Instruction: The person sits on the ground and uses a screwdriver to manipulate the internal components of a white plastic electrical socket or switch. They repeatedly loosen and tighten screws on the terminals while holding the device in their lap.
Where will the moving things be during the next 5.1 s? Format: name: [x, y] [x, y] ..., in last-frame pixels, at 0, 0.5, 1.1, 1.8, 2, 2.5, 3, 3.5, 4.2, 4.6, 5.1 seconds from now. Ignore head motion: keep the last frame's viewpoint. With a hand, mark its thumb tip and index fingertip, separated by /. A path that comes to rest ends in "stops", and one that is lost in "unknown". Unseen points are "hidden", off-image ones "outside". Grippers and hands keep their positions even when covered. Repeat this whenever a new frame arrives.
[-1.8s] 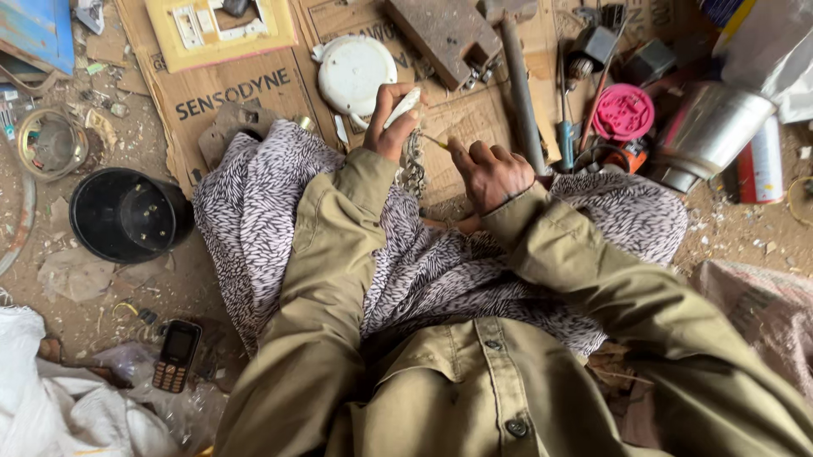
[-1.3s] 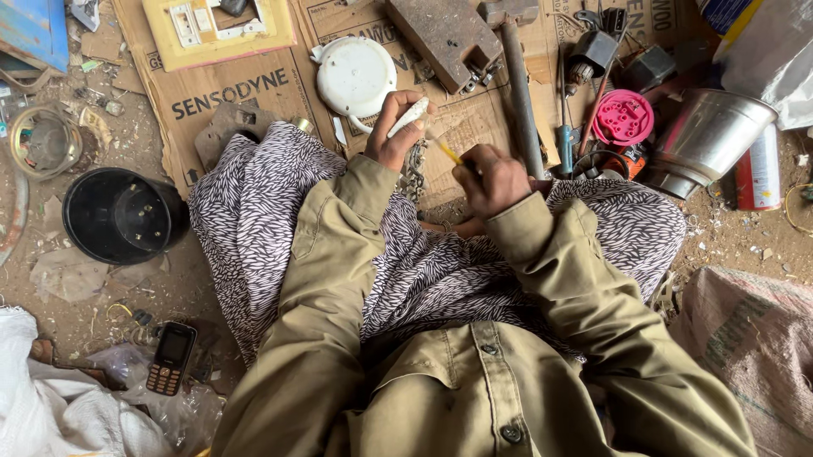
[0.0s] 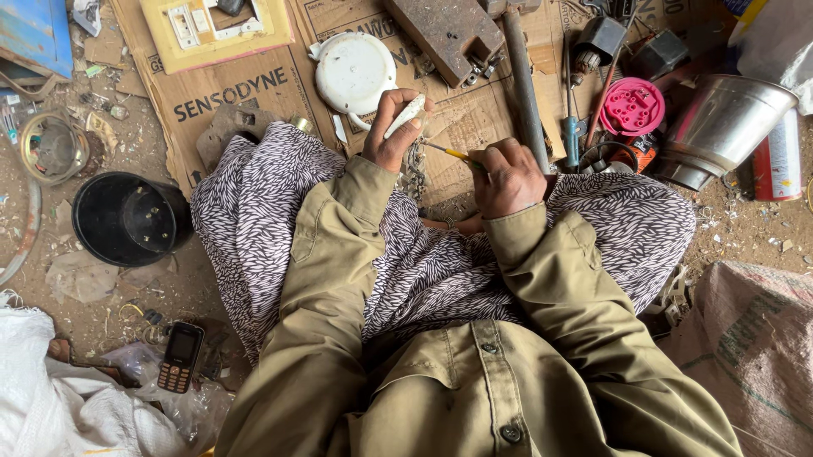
white plastic switch and socket board: [406, 128] [407, 128] [409, 128] [427, 132] [429, 133] [428, 133] [425, 130] [422, 131] [423, 131] [422, 130] [401, 124]
yellow and green screwdriver: [459, 155] [457, 160] [484, 153] [472, 155] [472, 155] [473, 151] [485, 145] [463, 149] [470, 146] [465, 148] [487, 135]
left hand: [417, 120]/[416, 98] [419, 120]/[419, 100] [421, 119]/[419, 99] [438, 131]/[437, 107] [440, 132]/[439, 107] [439, 132]/[439, 107] [436, 128]/[436, 103] [433, 127]/[434, 103] [436, 126]/[437, 105] [434, 127]/[432, 103] [410, 113]/[405, 92]
right hand: [467, 164]/[472, 156] [463, 168]/[473, 163] [460, 157]/[470, 156] [446, 153]/[445, 160] [450, 152]/[445, 162] [449, 155]/[447, 160] [450, 158]/[458, 151] [445, 157]/[444, 159] [445, 156]/[450, 152] [445, 158]/[445, 163] [460, 142]/[466, 128]

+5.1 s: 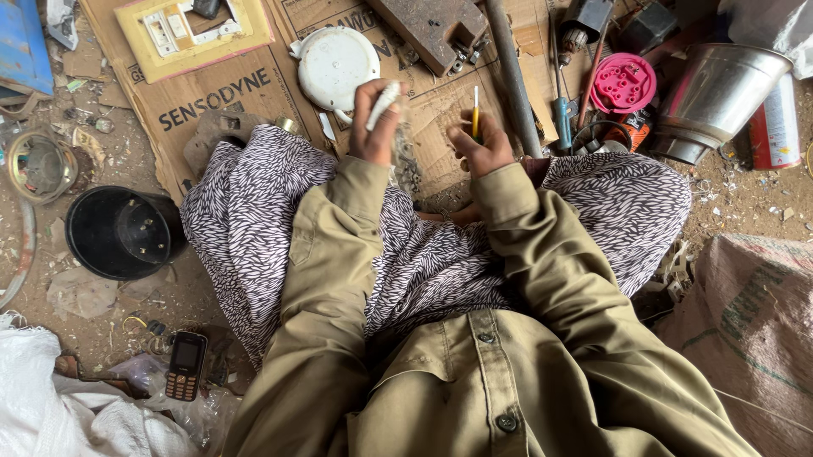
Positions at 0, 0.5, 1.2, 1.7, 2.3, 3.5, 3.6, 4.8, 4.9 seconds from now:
yellow and green screwdriver: [475, 123] [456, 132] [432, 151] [432, 152] [437, 156] [433, 153] [432, 149] [440, 128] [439, 127]
left hand: [395, 105]/[390, 84] [410, 116]/[405, 97] [404, 123]/[408, 92] [409, 127]/[410, 106] [409, 129]/[415, 120] [408, 125]/[408, 105] [407, 126]/[407, 106] [404, 121]/[397, 94] [406, 120]/[400, 94]
right hand: [448, 132]/[454, 117] [455, 149]/[449, 127] [441, 153]/[430, 161] [438, 155]/[432, 157] [436, 171]/[446, 156] [433, 164]/[444, 159] [444, 158]/[447, 156] [417, 131]/[419, 138] [416, 132]/[420, 135]

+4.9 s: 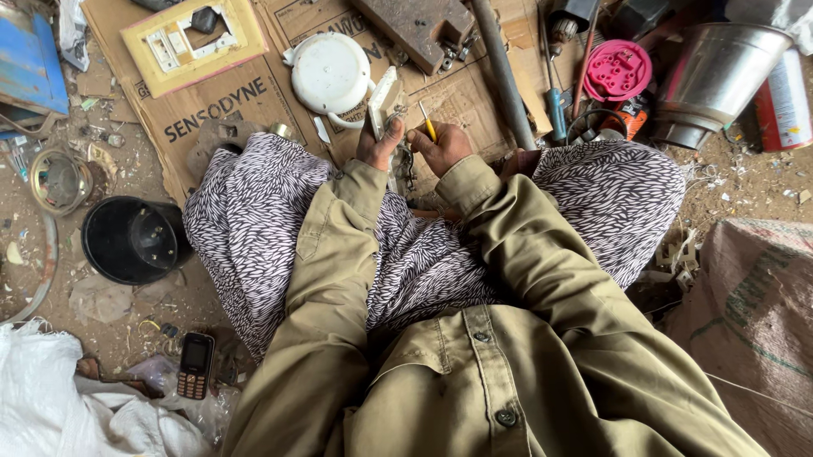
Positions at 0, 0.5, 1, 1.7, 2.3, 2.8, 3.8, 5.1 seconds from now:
white plastic switch and socket board: [386, 109] [389, 108] [392, 110] [393, 110] [384, 119] [383, 125] [388, 129] [371, 134]
yellow and green screwdriver: [431, 129] [432, 128] [435, 129] [446, 122] [441, 125] [405, 163] [399, 167] [385, 164]
left hand: [396, 125]/[391, 100] [401, 123]/[392, 94] [403, 125]/[393, 96] [405, 125]/[394, 97] [376, 112]/[382, 108] [353, 116]/[389, 91] [346, 109]/[357, 109] [336, 126]/[366, 95]
right hand: [408, 136]/[413, 139] [413, 139]/[420, 137] [416, 136]/[422, 140] [420, 133]/[424, 134] [431, 128]/[430, 115] [414, 169]/[403, 176] [426, 186]/[419, 166] [411, 191]/[393, 153]

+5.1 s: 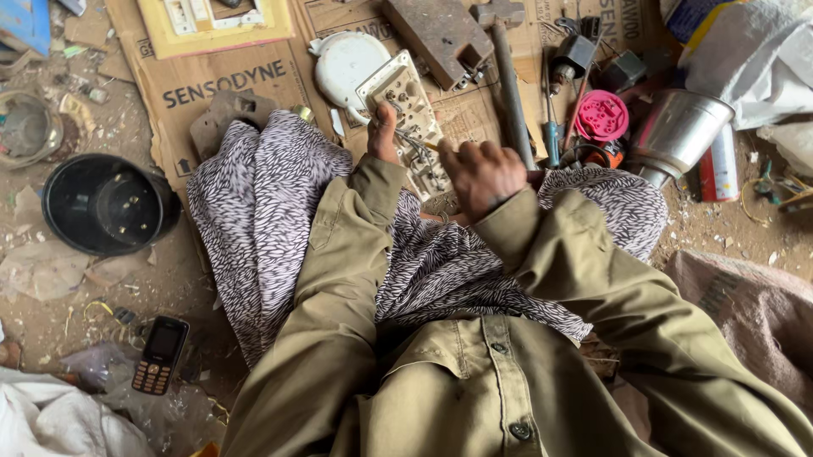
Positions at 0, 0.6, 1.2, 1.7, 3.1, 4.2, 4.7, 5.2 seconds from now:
white plastic switch and socket board: [409, 123] [417, 129] [409, 115] [375, 113] [386, 110] [404, 117] [424, 116] [410, 117]
yellow and green screwdriver: [434, 147] [438, 153] [450, 147] [464, 134] [454, 139] [444, 142] [439, 144] [447, 141]
left hand: [381, 109]/[409, 87] [373, 111]/[420, 92] [382, 114]/[414, 89] [348, 104]/[367, 92] [400, 132]/[382, 99] [422, 142]/[401, 110] [445, 140]/[415, 92] [432, 140]/[403, 93]
right hand: [455, 176]/[445, 138] [466, 169]/[448, 154] [468, 159]/[467, 148] [467, 150]/[466, 139] [464, 150]/[464, 140] [429, 147]/[426, 148] stops

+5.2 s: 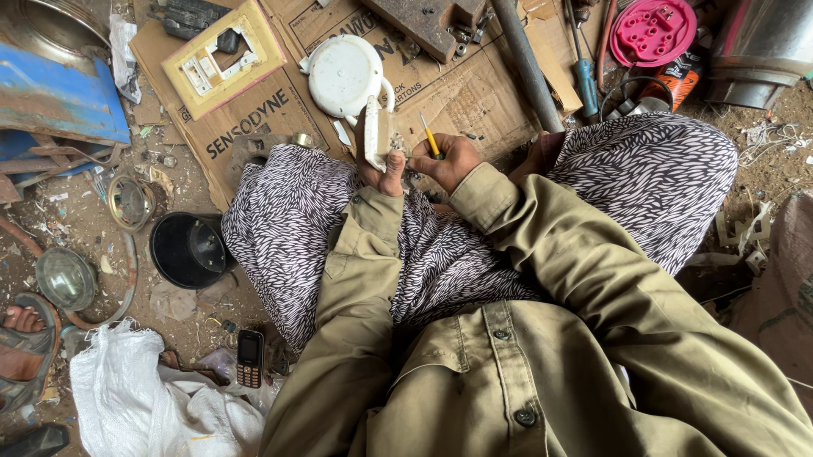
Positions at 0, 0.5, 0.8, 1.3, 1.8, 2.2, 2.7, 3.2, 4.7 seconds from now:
white plastic switch and socket board: [377, 136] [382, 139] [382, 138] [396, 134] [415, 147] [416, 149] [432, 152] [407, 147] [255, 170]
yellow and green screwdriver: [432, 142] [434, 146] [434, 142] [444, 143] [466, 153] [463, 150] [474, 156] [451, 160] [494, 111]
left hand: [401, 157]/[370, 110] [405, 159]/[372, 108] [406, 156]/[370, 108] [425, 154]/[393, 120] [445, 172]/[411, 123] [440, 174]/[410, 129] [453, 174]/[427, 133] [432, 175]/[412, 137] [170, 227]/[165, 170]
right hand: [412, 161]/[414, 159] [413, 159]/[415, 164] [415, 157]/[415, 160] [427, 155]/[428, 153] [458, 158]/[458, 155] [449, 161]/[452, 166] [454, 160]/[452, 151] [442, 176]/[441, 176] [478, 132]/[481, 130]

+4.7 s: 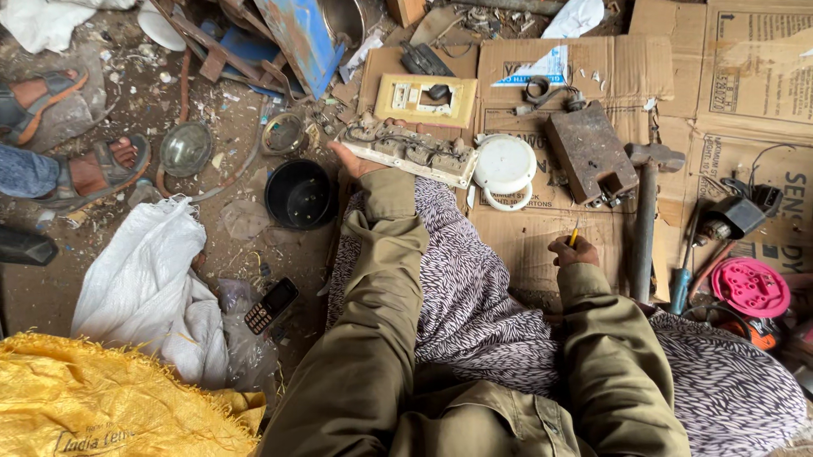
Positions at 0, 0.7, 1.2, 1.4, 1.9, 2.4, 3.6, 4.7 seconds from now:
white plastic switch and socket board: [409, 151] [463, 166] [515, 171] [521, 173] [509, 170] [507, 172] [506, 191] [522, 194]
yellow and green screwdriver: [573, 237] [562, 216] [578, 209] [583, 209] [580, 208] [571, 215] [596, 205] [550, 207]
left hand: [335, 140]/[357, 110] [435, 136]/[447, 133] [504, 191]/[489, 160] [514, 198]/[511, 180] [500, 197]/[505, 174] [502, 197]/[496, 172] [487, 162]/[521, 163] [497, 164]/[538, 170]
right hand: [552, 244]/[554, 245] [545, 220]/[552, 221] [547, 209]/[553, 210] [546, 209]/[552, 210] [551, 208]/[554, 207] [537, 220]/[547, 210] [579, 227]/[587, 205] [555, 213]/[553, 217]

